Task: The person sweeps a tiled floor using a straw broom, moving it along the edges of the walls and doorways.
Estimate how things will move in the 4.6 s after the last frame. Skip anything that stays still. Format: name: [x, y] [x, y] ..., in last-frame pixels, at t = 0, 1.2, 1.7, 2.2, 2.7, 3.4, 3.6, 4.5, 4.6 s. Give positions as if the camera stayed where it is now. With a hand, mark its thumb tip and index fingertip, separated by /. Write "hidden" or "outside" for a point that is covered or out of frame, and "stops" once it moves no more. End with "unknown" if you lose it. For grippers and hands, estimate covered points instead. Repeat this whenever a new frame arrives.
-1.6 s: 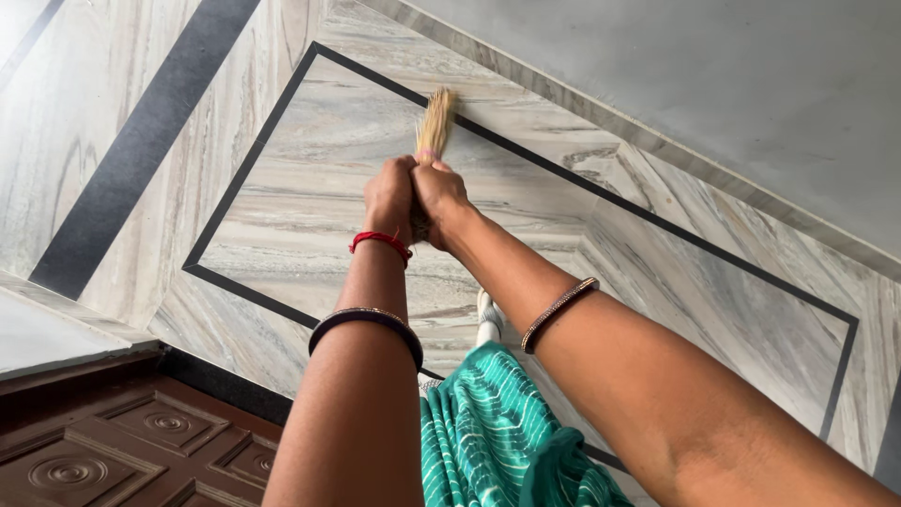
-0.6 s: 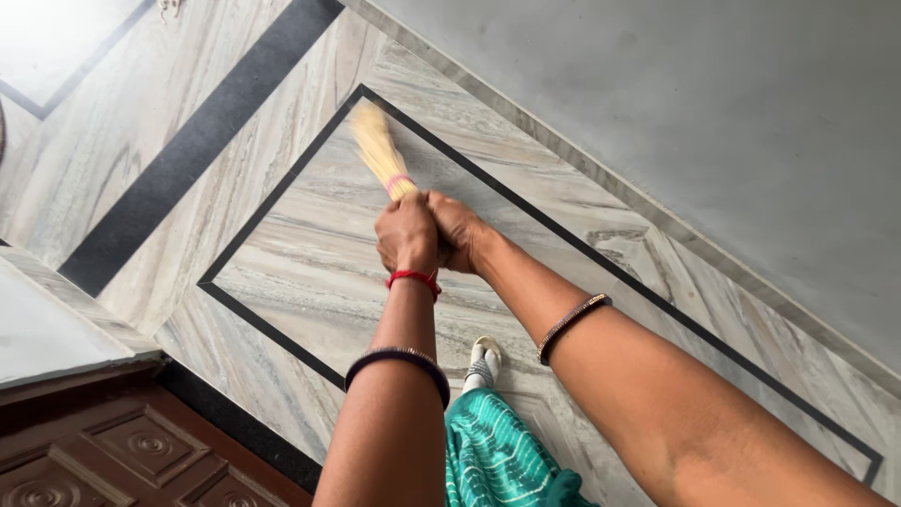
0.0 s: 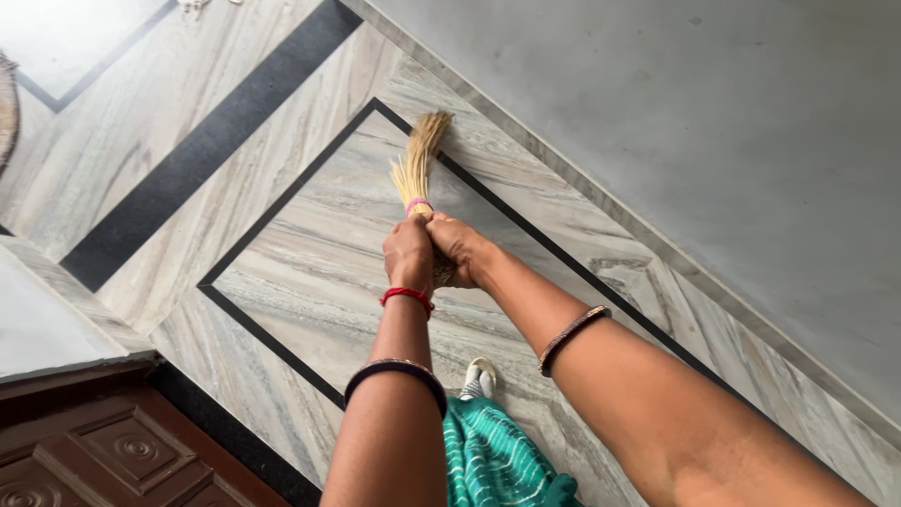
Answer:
straw broom: [415, 187] [338, 83] [271, 0] [264, 11] outside outside outside outside outside
left hand: [423, 215]/[418, 223] [336, 107]/[349, 121] [315, 42]/[314, 52] [301, 35]/[298, 52] [332, 7]/[343, 28] outside outside outside outside
right hand: [414, 225]/[405, 222] [317, 108]/[311, 101] [305, 42]/[292, 44] [288, 38]/[276, 46] [320, 6]/[314, 12] outside outside outside outside

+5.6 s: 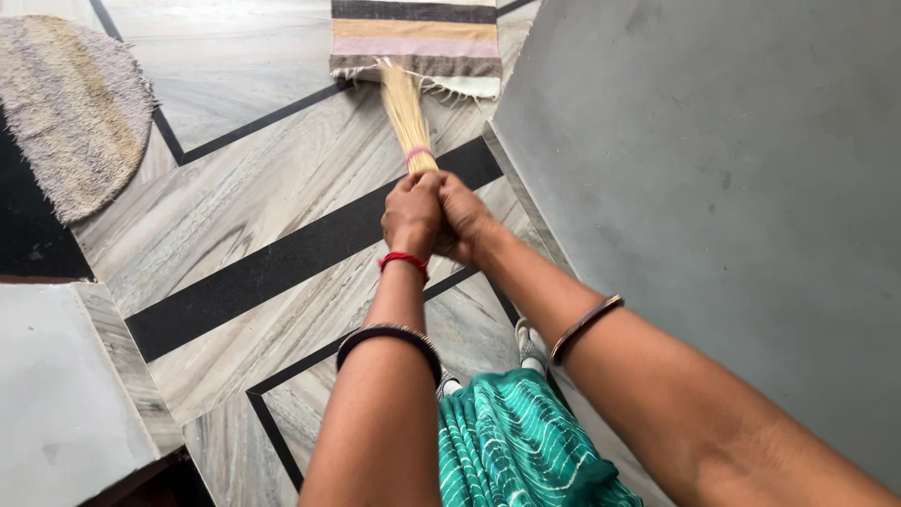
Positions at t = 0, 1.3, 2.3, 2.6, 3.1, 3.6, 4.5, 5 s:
straw broom: [414, 141] [322, 303] [383, 409] [439, 506] [445, 452] [488, 413] [423, 443] [429, 503]
left hand: [433, 174]/[424, 174] [353, 299]/[371, 292] [429, 418]/[421, 383] [474, 479]/[466, 439] [510, 459]/[492, 407] [525, 428]/[528, 383] [475, 468]/[473, 423] [470, 500]/[477, 450]
right hand: [420, 184]/[414, 175] [363, 308]/[356, 318] [441, 415]/[413, 413] [481, 449]/[464, 445] [508, 429]/[477, 422] [526, 409]/[508, 403] [481, 446]/[454, 444] [463, 459]/[455, 452]

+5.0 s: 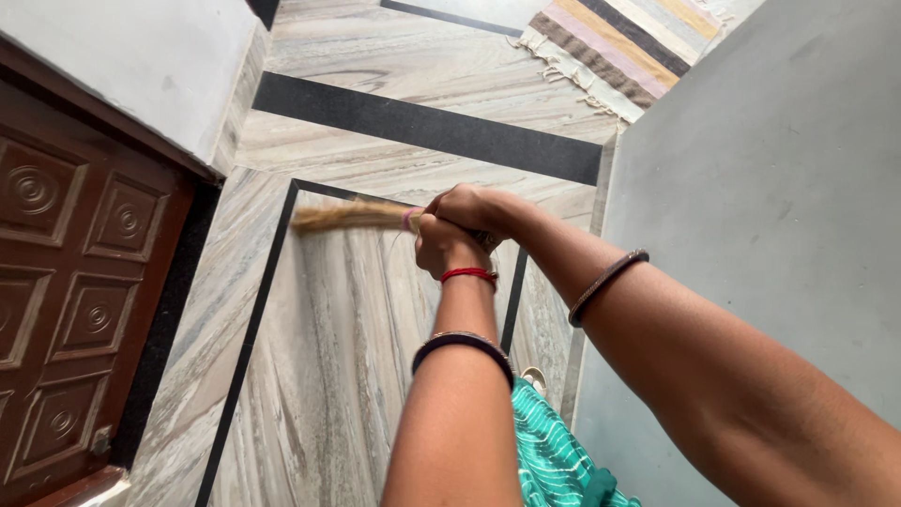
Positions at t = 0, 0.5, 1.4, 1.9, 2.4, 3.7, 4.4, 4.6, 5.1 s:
straw broom: [386, 217] [423, 183] [473, 133] [499, 90] [530, 34] [480, 29] [455, 59] [493, 33] [456, 57]
left hand: [419, 216]/[443, 217] [469, 201]/[475, 194] [505, 152]/[519, 151] [542, 109]/[542, 108] [540, 81]/[545, 69] [493, 51]/[504, 69] [474, 52]/[491, 79] [484, 49]/[498, 73] [491, 56]/[468, 70]
right hand: [429, 215]/[424, 222] [477, 196]/[461, 203] [503, 153]/[505, 164] [551, 101]/[530, 113] [548, 86]/[531, 90] [495, 66]/[485, 76] [481, 68]/[473, 85] [487, 57]/[481, 77] [504, 56]/[490, 71]

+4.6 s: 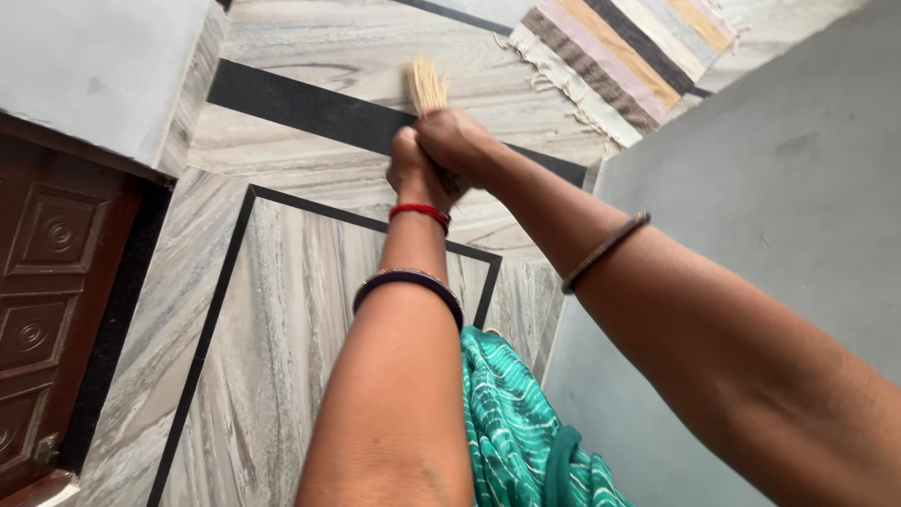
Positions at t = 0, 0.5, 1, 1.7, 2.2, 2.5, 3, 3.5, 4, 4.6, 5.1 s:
straw broom: [429, 101] [383, 129] [479, 91] [425, 184] [385, 208] [405, 246] [435, 277] [322, 255] [362, 289] [333, 235] [408, 236]
left hand: [412, 127]/[436, 144] [426, 127]/[407, 131] [464, 128]/[484, 128] [440, 194]/[456, 192] [409, 227]/[423, 237] [435, 270]/[447, 275] [395, 300]/[397, 309] [354, 306]/[358, 283] [390, 302]/[410, 292] [367, 275]/[383, 272] [433, 249]/[454, 251]
right hand: [421, 129]/[417, 146] [435, 139]/[423, 147] [459, 145]/[451, 123] [433, 205]/[425, 209] [411, 252]/[408, 263] [410, 273]/[408, 289] [384, 295]/[380, 300] [341, 313]/[334, 311] [377, 312]/[380, 294] [354, 285]/[352, 266] [428, 265]/[425, 255]

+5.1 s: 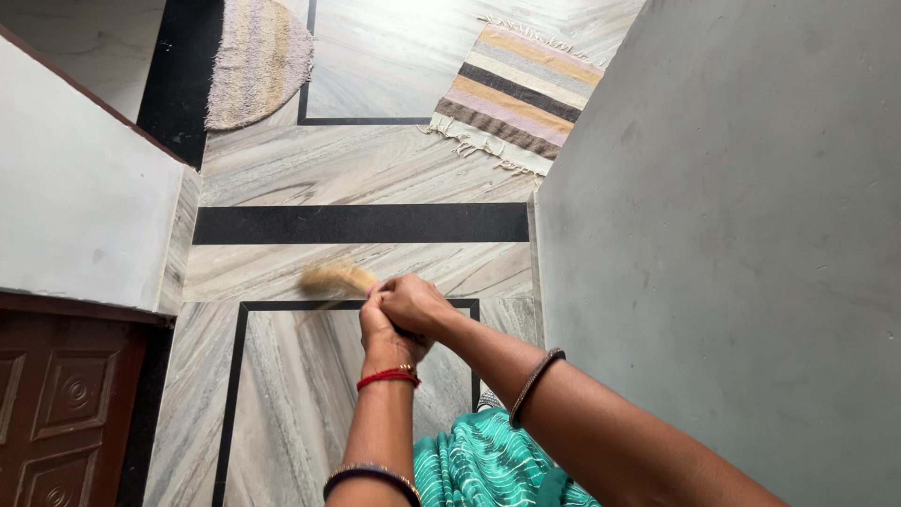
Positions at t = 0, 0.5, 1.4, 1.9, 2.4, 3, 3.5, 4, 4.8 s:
straw broom: [358, 282] [314, 242] [338, 201] [250, 268] [250, 156] [213, 225] [212, 139] [208, 199] [202, 166]
left hand: [380, 287]/[400, 285] [344, 261]/[356, 261] [345, 231]/[360, 215] [284, 237]/[304, 240] [254, 189]/[274, 178] [250, 203]/[276, 199] [222, 165]/[239, 157] [237, 177]/[266, 173] [229, 172]/[244, 170]
right hand: [376, 297]/[376, 293] [337, 268]/[334, 265] [340, 241]/[342, 232] [280, 248]/[290, 252] [240, 193]/[249, 190] [239, 208]/[252, 211] [215, 171]/[224, 169] [233, 182]/[243, 188] [221, 173]/[232, 181]

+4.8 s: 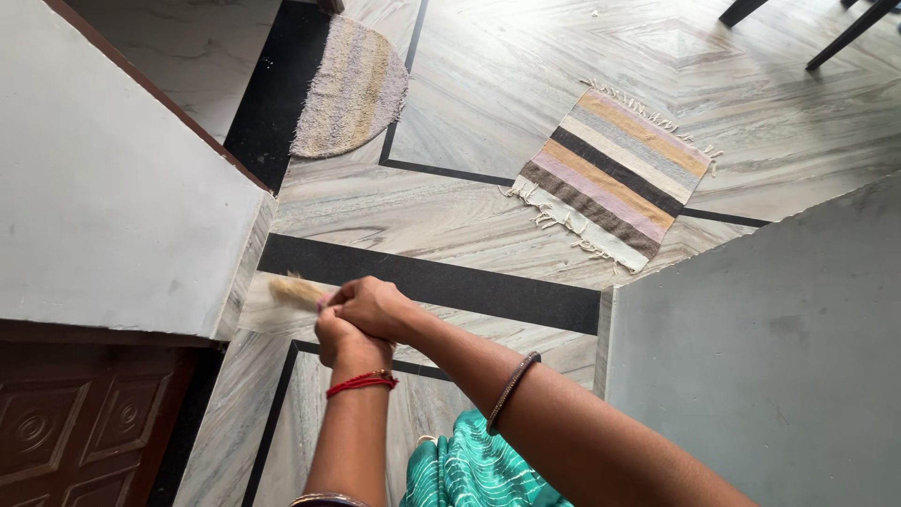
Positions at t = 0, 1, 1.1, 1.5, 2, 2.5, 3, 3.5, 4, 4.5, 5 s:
straw broom: [310, 294] [311, 282] [315, 296] [386, 230] [332, 239] [360, 237] [329, 216] [319, 237] [297, 174] [320, 196] [411, 203]
left hand: [336, 305]/[348, 296] [344, 283]/[355, 265] [339, 291]/[362, 282] [391, 264]/[408, 252] [354, 248]/[367, 238] [382, 244]/[399, 234] [347, 228]/[354, 209] [345, 232]/[363, 224] [320, 202]/[340, 190] [341, 203]/[366, 201] [396, 207]/[398, 223]
right hand: [329, 311]/[335, 308] [340, 293]/[341, 290] [343, 298]/[345, 296] [385, 265]/[391, 257] [356, 256]/[359, 254] [378, 252]/[382, 247] [342, 235]/[347, 234] [339, 244]/[347, 242] [303, 200]/[311, 197] [334, 199]/[346, 201] [378, 213]/[385, 215]

